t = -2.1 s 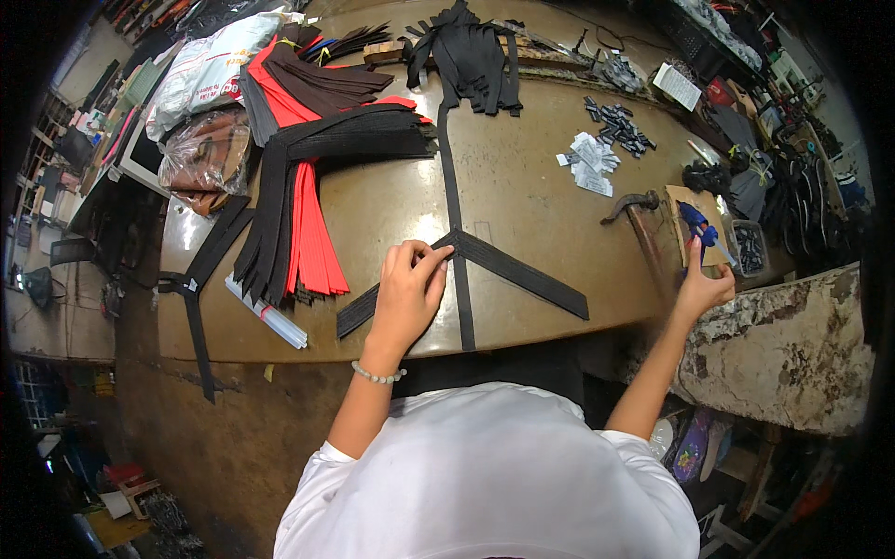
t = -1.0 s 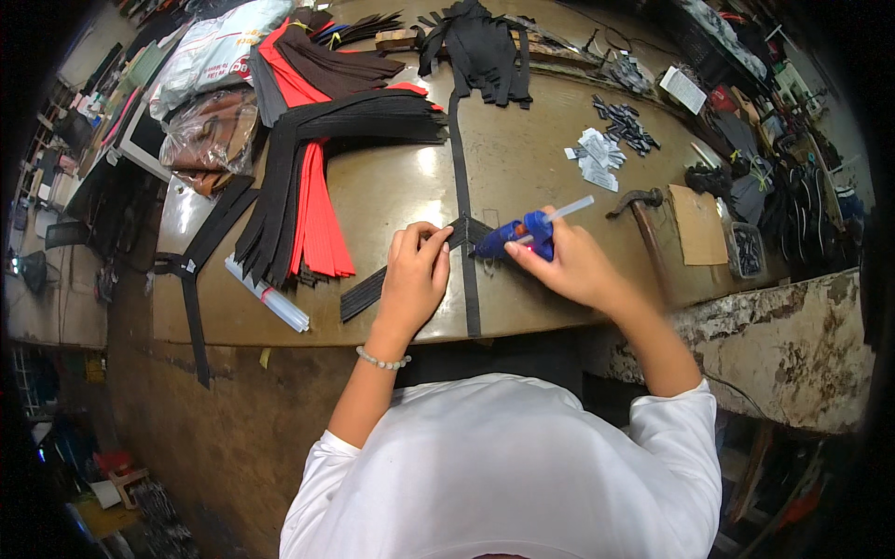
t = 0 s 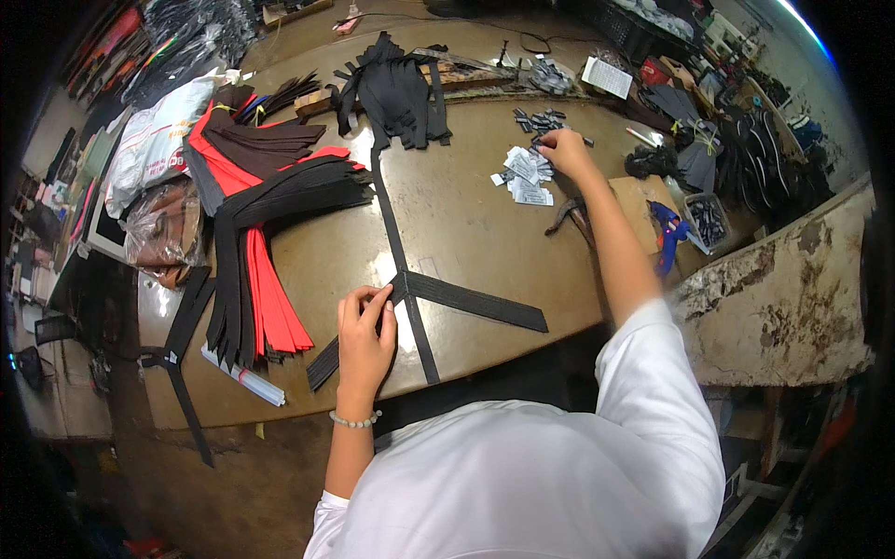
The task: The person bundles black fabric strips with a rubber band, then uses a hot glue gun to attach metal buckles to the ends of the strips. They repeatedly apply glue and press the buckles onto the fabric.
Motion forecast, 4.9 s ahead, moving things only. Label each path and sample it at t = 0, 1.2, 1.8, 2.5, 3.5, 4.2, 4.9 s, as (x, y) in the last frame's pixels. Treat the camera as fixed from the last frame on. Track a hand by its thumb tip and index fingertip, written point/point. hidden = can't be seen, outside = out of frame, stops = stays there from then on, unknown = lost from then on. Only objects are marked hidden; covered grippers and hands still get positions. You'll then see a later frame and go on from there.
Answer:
claw hammer: (576, 222) (576, 222) (576, 222) (576, 222) (576, 222) (576, 222) (448, 257)
small dark folded tag: (537, 143) (430, 285) stops
left hand: (389, 308)/(388, 290) (433, 386)/(425, 347) (416, 337)/(409, 292) (416, 296)/(399, 284) (418, 294)/(413, 270) (417, 294)/(411, 270) (394, 316)/(389, 299)
right hand: (539, 149)/(541, 140) (423, 290)/(426, 260) (425, 288)/(428, 271) (412, 283)/(411, 257) (461, 298)/(434, 289) (464, 294)/(437, 278) (448, 282)/(475, 286)

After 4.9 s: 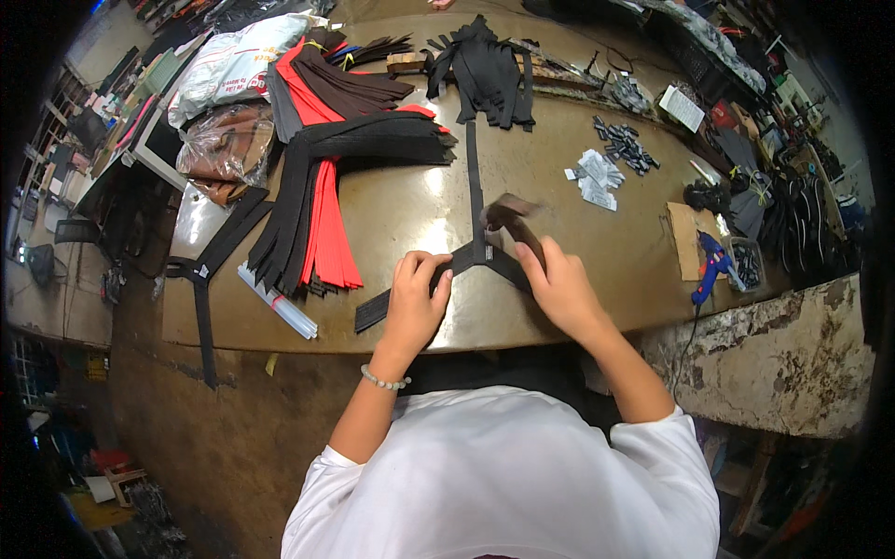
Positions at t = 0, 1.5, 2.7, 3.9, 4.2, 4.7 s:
blue hot glue gun: (715, 264) (715, 264) (715, 264) (543, 260) (557, 293) (714, 258)
claw hammer: (519, 229) (655, 238) stops
black Y-shaped fabric strap: (478, 252) (498, 265) (491, 263) stops
left hand: (448, 276)/(447, 259) (485, 263)/(477, 264) (480, 268)/(486, 257) (477, 283)/(480, 269) stops
right hand: (512, 254)/(533, 265) (515, 236)/(502, 195) (563, 327)/(563, 316) (536, 272)/(552, 254) (564, 290)/(568, 277) (678, 241)/(681, 251)

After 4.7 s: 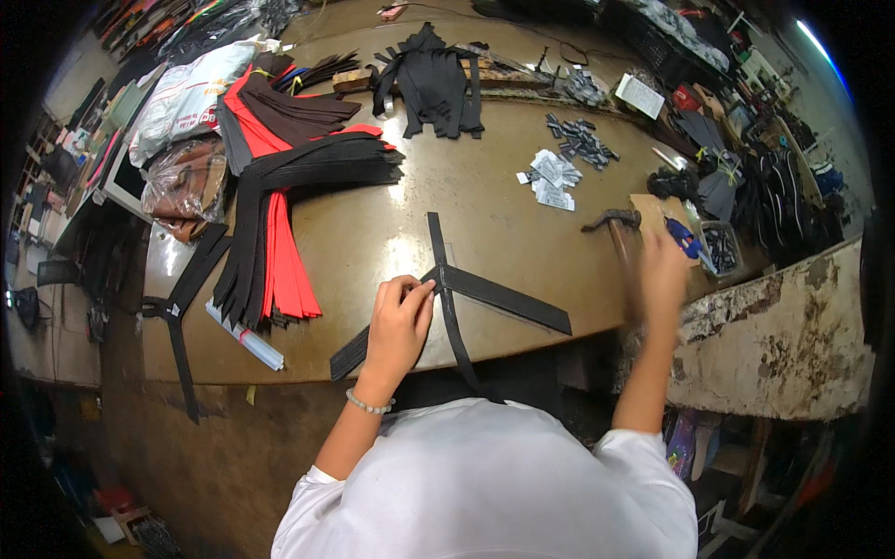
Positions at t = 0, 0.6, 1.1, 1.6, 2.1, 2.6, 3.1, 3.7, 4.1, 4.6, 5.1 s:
white printed label: hidden (545, 226) (472, 330) (431, 320) (443, 301) (445, 305) (438, 280) (441, 278) (436, 278) stops
small white size tag: hidden hidden (414, 291) (445, 289) (445, 297) (447, 304) (439, 279) (443, 276) (440, 277) (436, 277) (431, 278)
left hand: (430, 300)/(431, 285) (422, 294)/(424, 280) (398, 297)/(399, 291) (421, 302)/(444, 290) (434, 296)/(435, 291) (434, 306)/(432, 301) (432, 283)/(420, 288) (433, 285)/(423, 283) (434, 285)/(431, 279) (446, 285)/(437, 268) (423, 287)/(421, 272)
right hand: (643, 234)/(649, 243) (536, 221)/(540, 214) (472, 328)/(467, 323) (450, 310)/(448, 299) (455, 304)/(447, 296) (455, 304)/(448, 302) (442, 277)/(453, 278) (464, 323)/(478, 307) (454, 258)/(447, 248) (456, 245)/(444, 235) (605, 251)/(616, 255)

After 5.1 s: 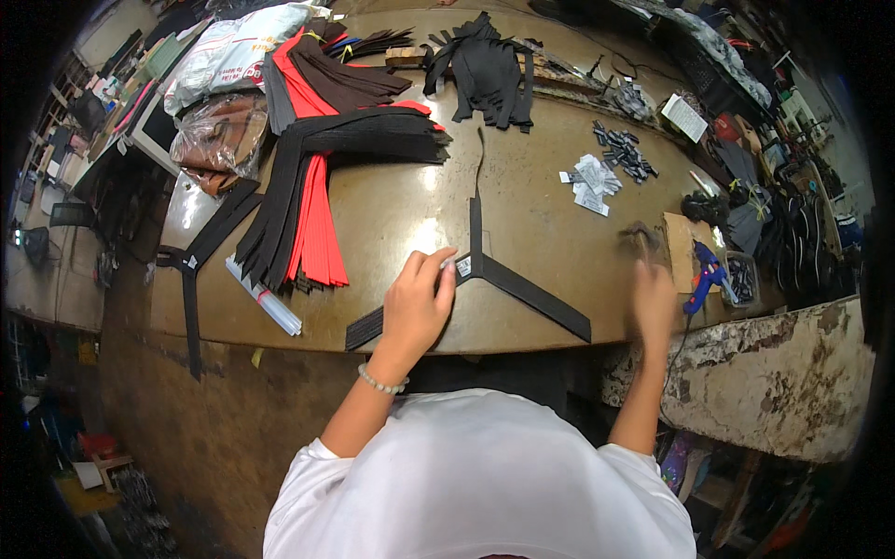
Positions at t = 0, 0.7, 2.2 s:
claw hammer: (642, 247) (567, 253) (626, 260)
black Y-shaped fabric strap: (477, 264) (478, 262) (486, 82)
left hand: (455, 272)/(455, 256) (455, 280)/(443, 265) (505, 113)/(488, 116)
right hand: (634, 263)/(643, 269) (566, 273)/(577, 277) (624, 278)/(640, 280)

